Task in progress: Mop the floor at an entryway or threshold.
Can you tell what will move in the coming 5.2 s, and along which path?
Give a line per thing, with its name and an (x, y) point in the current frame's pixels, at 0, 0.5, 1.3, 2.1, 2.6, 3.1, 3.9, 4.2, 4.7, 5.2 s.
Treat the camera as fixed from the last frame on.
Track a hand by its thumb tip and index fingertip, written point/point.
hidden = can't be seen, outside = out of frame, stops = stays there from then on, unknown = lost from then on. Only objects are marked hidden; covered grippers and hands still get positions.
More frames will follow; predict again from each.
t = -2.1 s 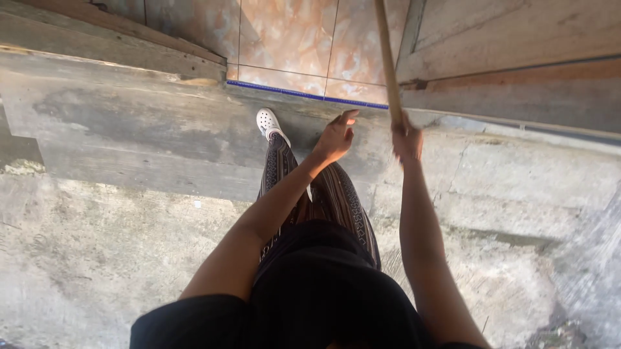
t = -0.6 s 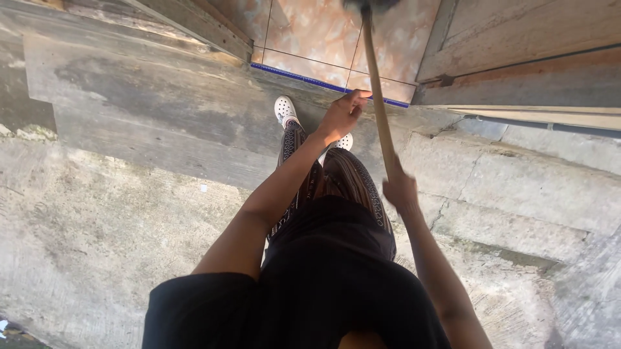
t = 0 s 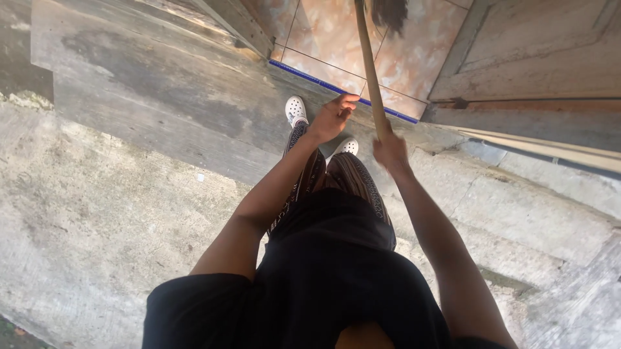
string mop with wooden handle: (367, 53) (335, 13) (325, 73) (268, 36) (326, 47) (419, 105) (316, 76) (381, 89) (375, 95) (286, 67)
left hand: (350, 110)/(357, 97) (310, 101)/(315, 92) (338, 113)/(344, 103) (242, 69)/(249, 84) (287, 65)/(284, 85) (403, 113)/(389, 120) (330, 131)/(314, 132) (365, 134)/(351, 134) (355, 125)/(348, 131) (277, 101)/(263, 115)
right hand: (374, 139)/(388, 115) (349, 88)/(360, 61) (352, 143)/(357, 126) (259, 66)/(256, 51) (302, 59)/(310, 53) (385, 105)/(397, 100) (297, 93)/(299, 91) (355, 99)/(356, 99) (349, 102)/(352, 101) (271, 84)/(273, 81)

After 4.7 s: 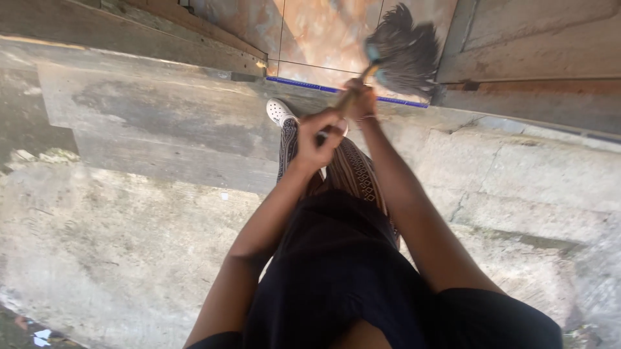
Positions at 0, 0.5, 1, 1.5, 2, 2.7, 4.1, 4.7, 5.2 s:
string mop with wooden handle: (363, 80) (264, 75) (388, 79) (346, 30) (279, 33) (359, 115) (281, 89) (369, 102) (366, 148)
left hand: (343, 123)/(338, 130) (256, 122)/(247, 137) (338, 110)/(340, 117) (327, 76)/(320, 88) (319, 83)/(306, 90) (302, 94)/(304, 97) (185, 109)/(191, 121) (300, 76)/(310, 85) (186, 110)/(225, 116)
right hand: (340, 88)/(344, 87) (257, 91)/(257, 88) (367, 87)/(369, 83) (332, 47)/(337, 37) (288, 62)/(291, 63) (349, 128)/(351, 119) (262, 107)/(260, 97) (340, 106)/(346, 99) (338, 141)/(350, 137)

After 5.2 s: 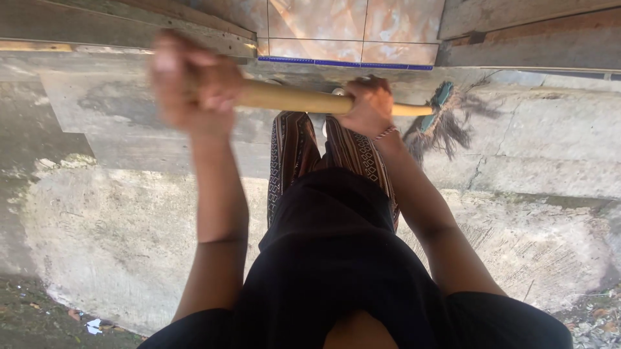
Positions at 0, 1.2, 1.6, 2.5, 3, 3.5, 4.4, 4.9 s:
string mop with wooden handle: (359, 105) (302, 59) outside (271, 93) (390, 105) (375, 57) outside (278, 30)
left hand: (162, 66)/(203, 70) (225, 82)/(227, 96) (337, 27)/(339, 43) (245, 133)/(244, 155) (328, 134)/(322, 150) (326, 70)/(321, 92) outside/(264, 11) (253, 47)/(261, 75)
right hand: (333, 109)/(345, 103) (287, 72)/(288, 62) (376, 21)/(377, 10) (258, 119)/(260, 112) (363, 117)/(366, 112) (349, 74)/(350, 59) outside (279, 76)/(282, 69)

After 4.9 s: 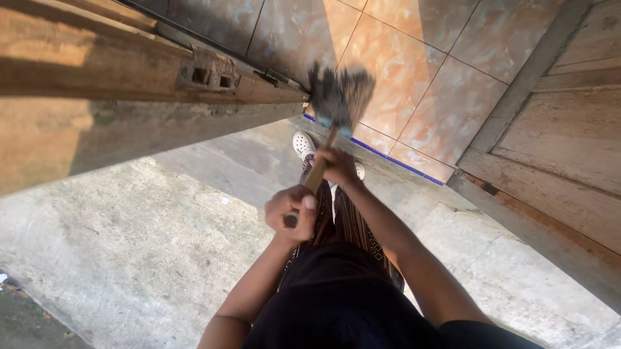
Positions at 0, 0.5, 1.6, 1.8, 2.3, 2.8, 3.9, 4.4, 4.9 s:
string mop with wooden handle: (328, 147) (391, 110) (437, 217) (433, 175) (373, 139) (339, 148) (408, 252) (422, 181) (389, 183)
left hand: (310, 193)/(306, 210) (365, 188)/(355, 199) (399, 246)/(373, 251) (417, 225)/(402, 222) (388, 246)/(388, 233) (327, 217)/(310, 222) (401, 230)/(384, 232) (398, 238)/(377, 234) (345, 157)/(335, 171)
right hand: (310, 160)/(315, 156) (364, 132)/(368, 123) (408, 197)/(410, 193) (411, 157)/(421, 153) (343, 147)/(345, 130) (314, 150)/(317, 149) (383, 221)/(390, 223) (393, 161)/(399, 157) (355, 162)/(362, 158)

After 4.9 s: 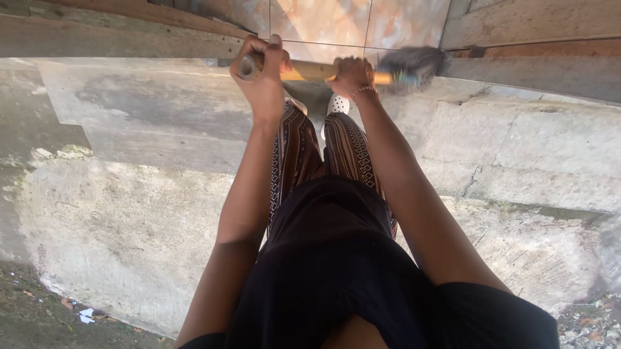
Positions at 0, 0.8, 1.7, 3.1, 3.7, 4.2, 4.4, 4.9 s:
string mop with wooden handle: (361, 76) (372, 33) (356, 6) outside outside (422, 84) (455, 5) outside
left hand: (279, 41)/(276, 63) (310, 71)/(290, 56) (308, 76)/(303, 88) (273, 42)/(274, 24) (316, 15)/(322, 2) (328, 25)/(332, 15) (317, 31)/(321, 23) (312, 48)/(317, 39)
right hand: (330, 80)/(337, 74) (340, 45)/(349, 12) (337, 50)/(334, 45) (428, 61)/(431, 41) (429, 94)/(432, 76) (428, 221)/(435, 201) (441, 140)/(453, 119) outside

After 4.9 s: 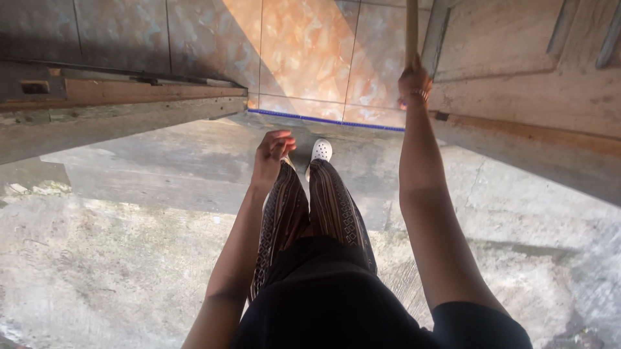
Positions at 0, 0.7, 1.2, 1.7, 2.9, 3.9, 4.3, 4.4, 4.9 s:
string mop with wooden handle: (411, 24) (385, 149) outside (329, 92) (256, 25) (393, 198) (298, 152) (280, 148) (359, 203)
left hand: (282, 141)/(287, 133) (331, 125)/(337, 120) (251, 122)/(256, 115) (282, 105)/(289, 101) (276, 130)/(283, 128) (402, 240)/(382, 214) (324, 191)/(310, 179) (314, 183)/(300, 173) (362, 238)/(349, 216)
right hand: (409, 67)/(412, 55) (398, 265)/(409, 249) (343, 47)/(354, 38) (374, 194)/(381, 169) (304, 89)/(305, 72) (378, 304)/(392, 290) (321, 266)/(331, 246) (312, 258)/(322, 237) (344, 316)/(356, 302)

